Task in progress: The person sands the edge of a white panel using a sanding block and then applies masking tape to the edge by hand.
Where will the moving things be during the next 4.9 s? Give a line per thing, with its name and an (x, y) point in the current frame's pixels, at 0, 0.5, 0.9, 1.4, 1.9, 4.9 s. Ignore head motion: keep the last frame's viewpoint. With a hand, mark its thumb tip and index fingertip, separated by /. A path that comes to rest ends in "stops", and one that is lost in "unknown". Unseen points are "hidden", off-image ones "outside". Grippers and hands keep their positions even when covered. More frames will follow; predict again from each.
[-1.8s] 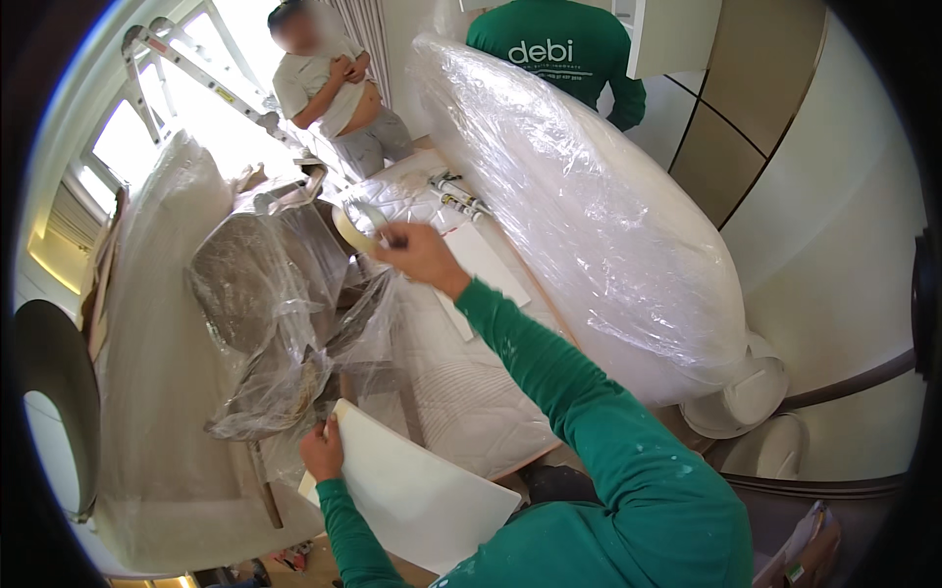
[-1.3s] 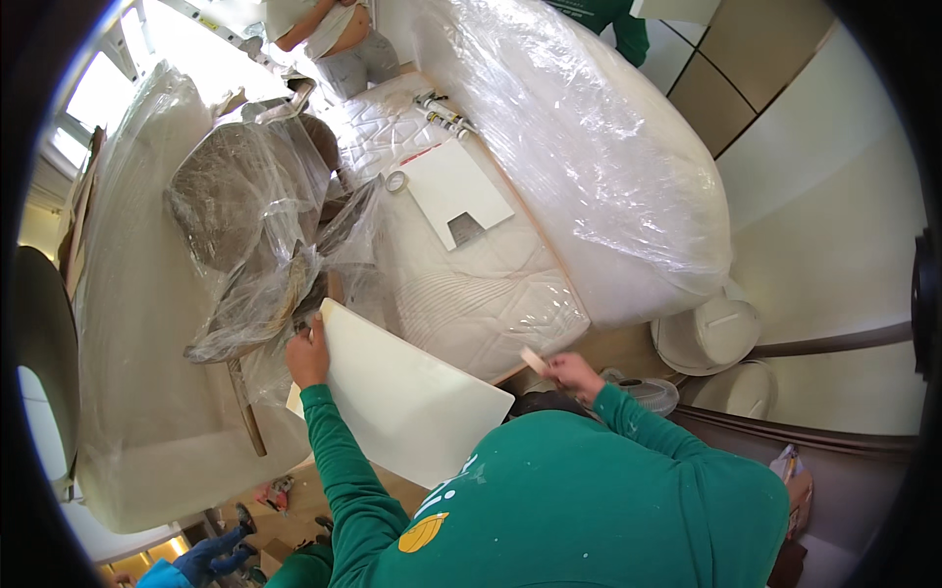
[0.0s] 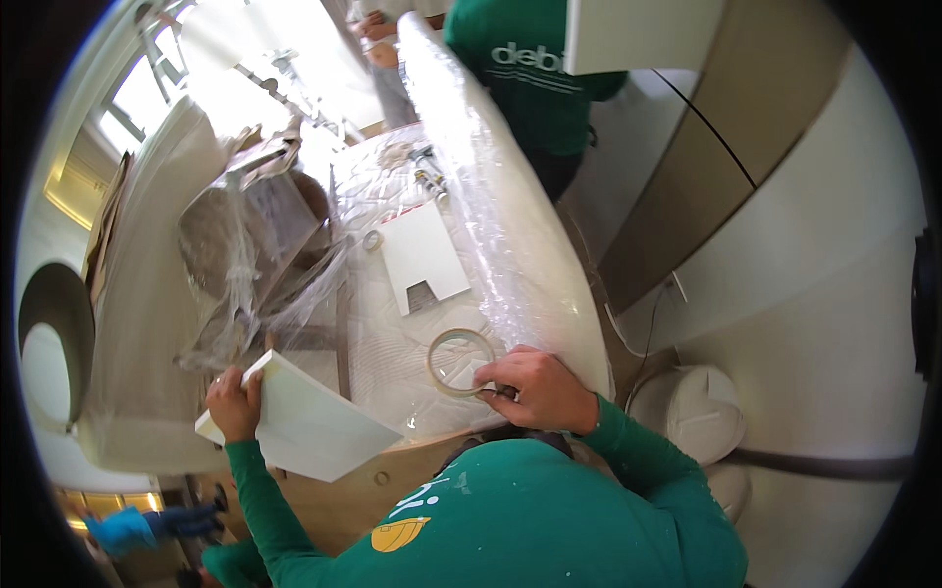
white panel with taped edge: (306, 420) (328, 394) (343, 347) (365, 477) (494, 494) hidden
masking tape roll: (461, 362) (465, 336) (586, 194) (622, 271) (526, 76) (373, 71)
left hand: (256, 370)/(241, 384) (280, 362)/(256, 364) (277, 314)/(236, 309) (142, 580)/(104, 477) outside unknown
right hand: (490, 397)/(483, 384) (506, 363)/(499, 344) (611, 242)/(603, 213) (656, 289)/(638, 273) (558, 95)/(541, 83) (395, 72)/(388, 73)

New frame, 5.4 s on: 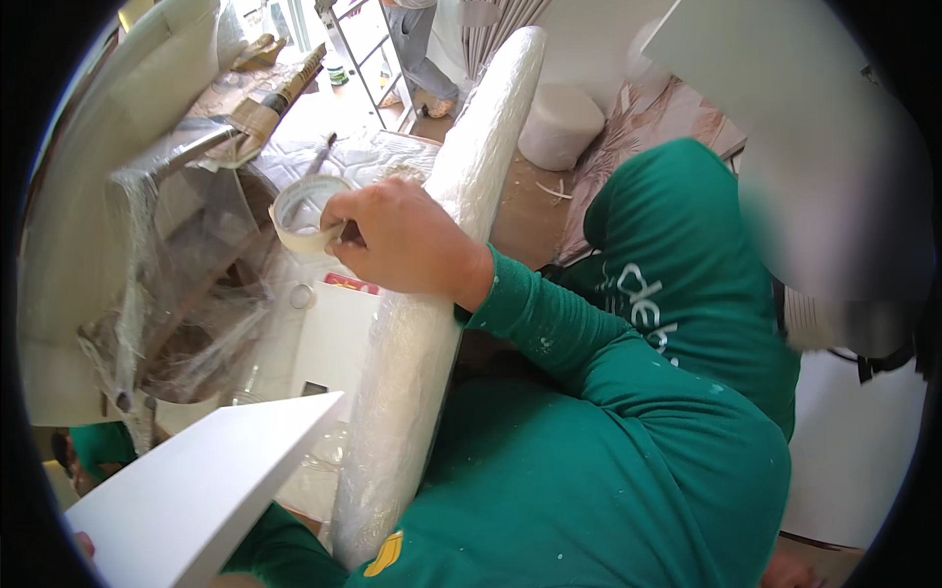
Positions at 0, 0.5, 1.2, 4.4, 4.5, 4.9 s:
white panel with taped edge: hidden (168, 515) (137, 358) hidden outside outside
masking tape roll: (313, 215) (325, 202) (447, 70) (592, 190) (593, 172) (533, 100)
right hand: (341, 243)/(339, 228) (360, 234)/(359, 210) (471, 75)/(464, 65) (596, 191)/(599, 193) (597, 174)/(600, 177) (546, 104)/(543, 106)

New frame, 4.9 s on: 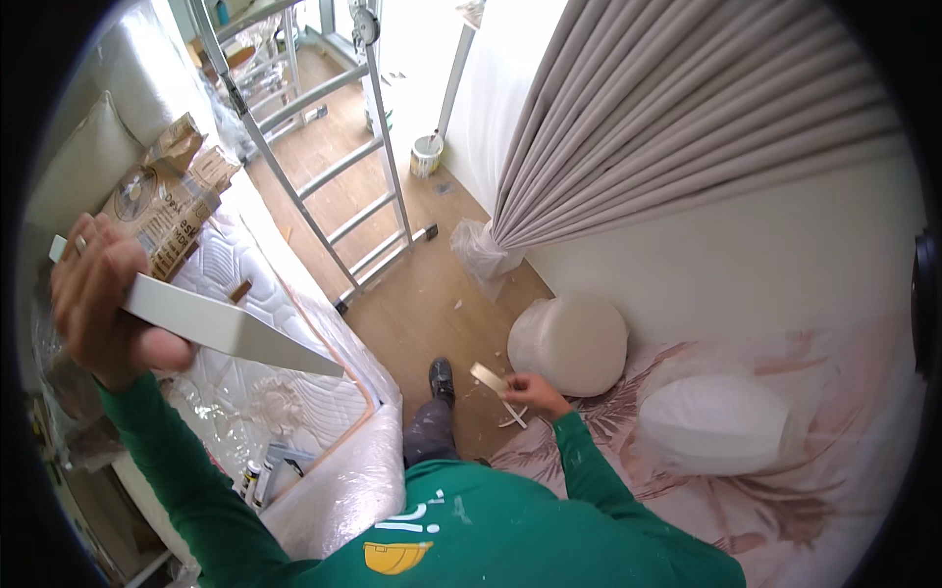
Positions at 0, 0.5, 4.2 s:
white panel with taped edge: (213, 323) (401, 139) outside
masking tape roll: (490, 379) (488, 270) hidden
left hand: (178, 383)/(119, 272) (411, 181)/(339, 113) outside
right hand: (499, 401)/(499, 394) (489, 283)/(498, 277) outside

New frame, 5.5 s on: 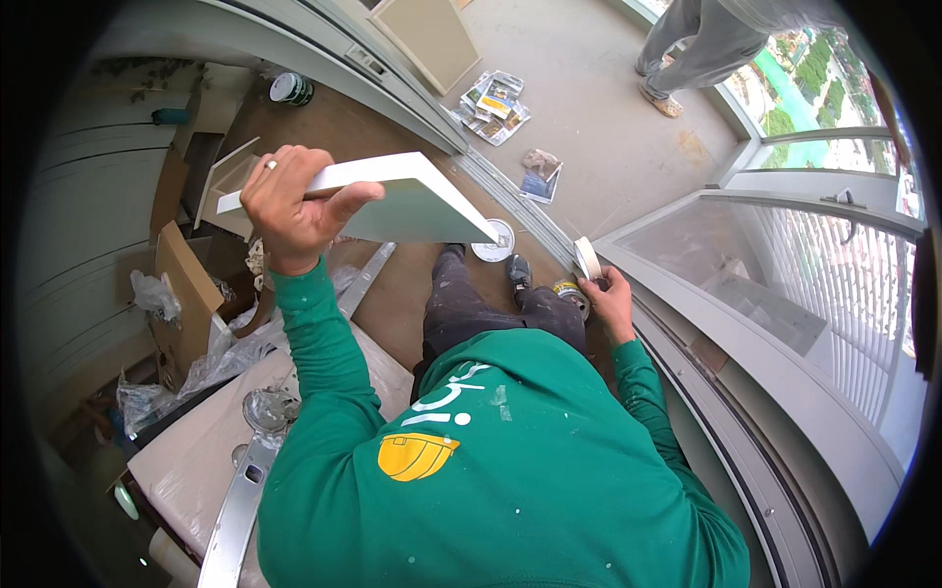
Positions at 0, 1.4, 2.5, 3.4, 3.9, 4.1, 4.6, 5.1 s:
white panel with taped edge: (390, 203) (519, 76) (517, 117) (510, 127) (517, 113) (521, 96) outside outside
masking tape roll: (587, 259) (504, 259) (527, 247) (512, 261) (532, 229) (552, 203) (606, 96) (570, 24)
green paint can with white lid: (493, 240) (493, 240) (493, 240) (505, 225) (516, 210) (535, 188) (615, 85) outside
left hand: (388, 191)/(325, 172) (517, 66)/(466, 41) (505, 85)/(484, 69) (498, 120)/(475, 95) (518, 124)/(486, 97) (525, 106)/(482, 83) outside outside
right hand: (581, 280)/(591, 274) (490, 277)/(506, 275) (518, 244)/(519, 252) (503, 248)/(504, 260) (524, 222)/(519, 232) (541, 199)/(540, 210) (599, 102)/(609, 110) (571, 28)/(582, 30)

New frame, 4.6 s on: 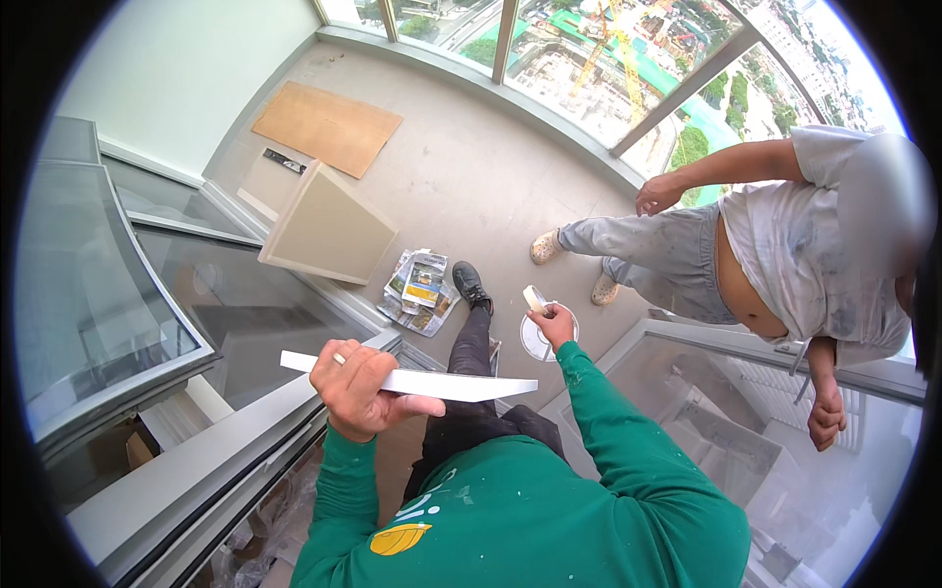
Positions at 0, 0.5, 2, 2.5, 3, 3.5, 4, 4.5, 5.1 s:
white panel with taped edge: (427, 382) (347, 190) (435, 182) (392, 221) (418, 260) (451, 250) (457, 230) (443, 231) (472, 249)
masking tape roll: (534, 300) (486, 210) (502, 193) (425, 229) (391, 241) (406, 203) (409, 187) (425, 130) (410, 194)
green paint can with white lid: (546, 334) (479, 171) (469, 172) (409, 178) hidden hidden hidden hidden hidden
left hand: (452, 409)/(384, 375) (411, 204)/(340, 220) (449, 176)/(441, 228) (406, 223)/(404, 262) (366, 296)/(394, 324) (401, 300)/(428, 319) (397, 313)/(413, 333) (368, 279)/(385, 302) (406, 312)/(429, 328)
right hand: (528, 313)/(539, 314) (487, 218)/(499, 212) (517, 193)/(512, 187) (427, 220)/(426, 215) (394, 218)/(397, 230) (431, 193)/(416, 197) (437, 178)/(424, 181) (433, 131)/(433, 129) (419, 190)/(415, 191)

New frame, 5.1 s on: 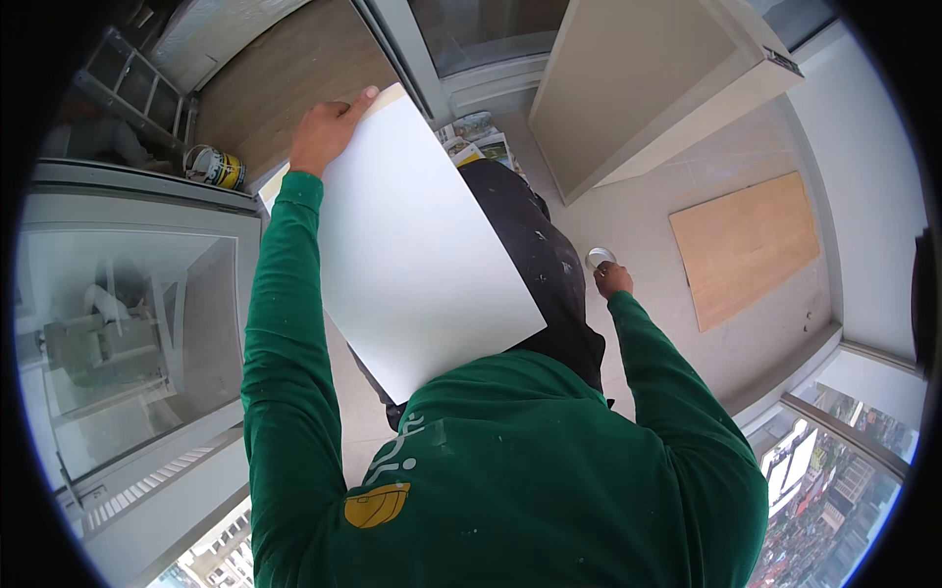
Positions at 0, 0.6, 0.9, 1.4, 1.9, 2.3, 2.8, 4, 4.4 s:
white panel with taped edge: (412, 257) (430, 227) (404, 224) (402, 225) (422, 225) stops
left hand: (372, 87)/(350, 123) (425, 68)/(413, 100) (272, 147)/(274, 147) (297, 151)/(308, 147) (397, 140)/(371, 107) (287, 274)/(308, 268) (308, 313)/(334, 313) (279, 216)/(279, 207) (278, 232)/(283, 223)
right hand: (594, 273)/(599, 268) (483, 60)/(487, 81) (438, 73)/(456, 87) (444, 72)/(458, 85) (450, 74)/(465, 96) (581, 211)/(580, 196) (612, 284)/(610, 278) (546, 201)/(546, 191) (550, 195)/(553, 182)

